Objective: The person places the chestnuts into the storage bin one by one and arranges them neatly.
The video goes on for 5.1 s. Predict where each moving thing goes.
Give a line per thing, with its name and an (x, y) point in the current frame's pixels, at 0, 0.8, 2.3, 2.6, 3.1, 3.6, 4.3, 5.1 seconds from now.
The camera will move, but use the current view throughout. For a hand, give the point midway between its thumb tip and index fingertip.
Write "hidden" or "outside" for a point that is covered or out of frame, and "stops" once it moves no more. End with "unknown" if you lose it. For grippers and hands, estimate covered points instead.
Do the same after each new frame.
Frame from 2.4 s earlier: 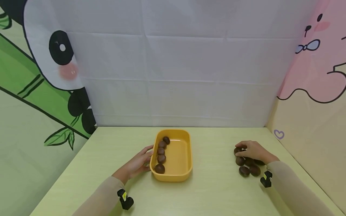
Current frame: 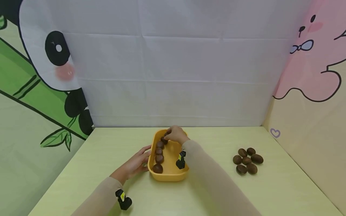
brown chestnut: (167, 134) (171, 140) stops
brown chestnut: (237, 160) (237, 160) (237, 160) (237, 160) (237, 160) (236, 158) (235, 157) (205, 139)
right hand: (161, 134) (166, 138) (179, 131) (192, 135) (218, 149) (227, 158) (226, 157) (197, 140)

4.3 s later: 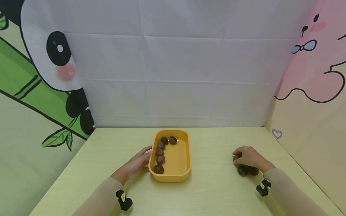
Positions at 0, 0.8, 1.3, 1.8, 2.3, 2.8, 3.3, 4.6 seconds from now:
brown chestnut: (237, 158) (206, 140) (180, 134) (168, 136) (170, 145) stops
right hand: (228, 158) (198, 141) (172, 135) (163, 136) (163, 143) (164, 146) (166, 146) (188, 141)

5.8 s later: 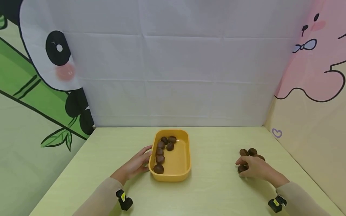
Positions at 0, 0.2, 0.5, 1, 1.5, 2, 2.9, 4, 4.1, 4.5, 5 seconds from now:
brown chestnut: (242, 169) (243, 169) (242, 168) (230, 159) (207, 146) (184, 145) (169, 151) stops
right hand: (232, 169) (233, 170) (231, 168) (221, 159) (198, 148) (175, 147) (161, 152) (161, 148) (161, 147) (166, 148) (193, 150)

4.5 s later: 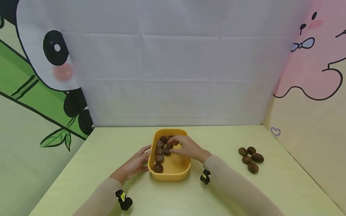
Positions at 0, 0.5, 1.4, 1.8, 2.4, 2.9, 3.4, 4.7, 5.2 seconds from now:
brown chestnut: (253, 168) (253, 168) (253, 167) (254, 168) (249, 167) (227, 157) (201, 148) (169, 160) (168, 159)
right hand: (165, 147) (192, 149) (243, 165) (246, 168) (240, 166) (220, 157) (194, 149) (164, 161) (163, 159)

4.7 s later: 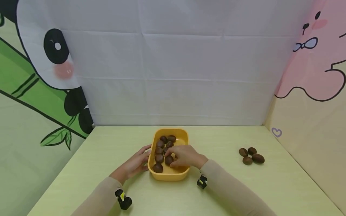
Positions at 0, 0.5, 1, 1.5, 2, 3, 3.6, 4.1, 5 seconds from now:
brown chestnut: (248, 161) (248, 161) (248, 161) (248, 161) (247, 161) (245, 162) (227, 156) (196, 149) (169, 167)
right hand: (164, 160) (163, 158) (163, 156) (177, 150) (212, 149) (237, 163) (220, 156) (190, 151) (162, 168)

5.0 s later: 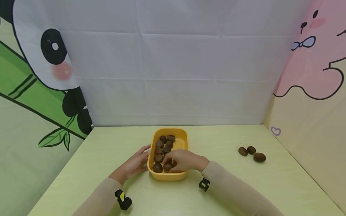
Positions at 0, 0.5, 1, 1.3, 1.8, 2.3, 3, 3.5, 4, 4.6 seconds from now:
large brown chestnut: (259, 157) (259, 157) (259, 157) (259, 157) (259, 157) (261, 157) (262, 156) (261, 155) (242, 146) (202, 140)
right hand: (162, 168) (162, 167) (162, 167) (164, 162) (193, 147) (232, 148) (249, 157) (248, 155) (231, 147) (192, 143)

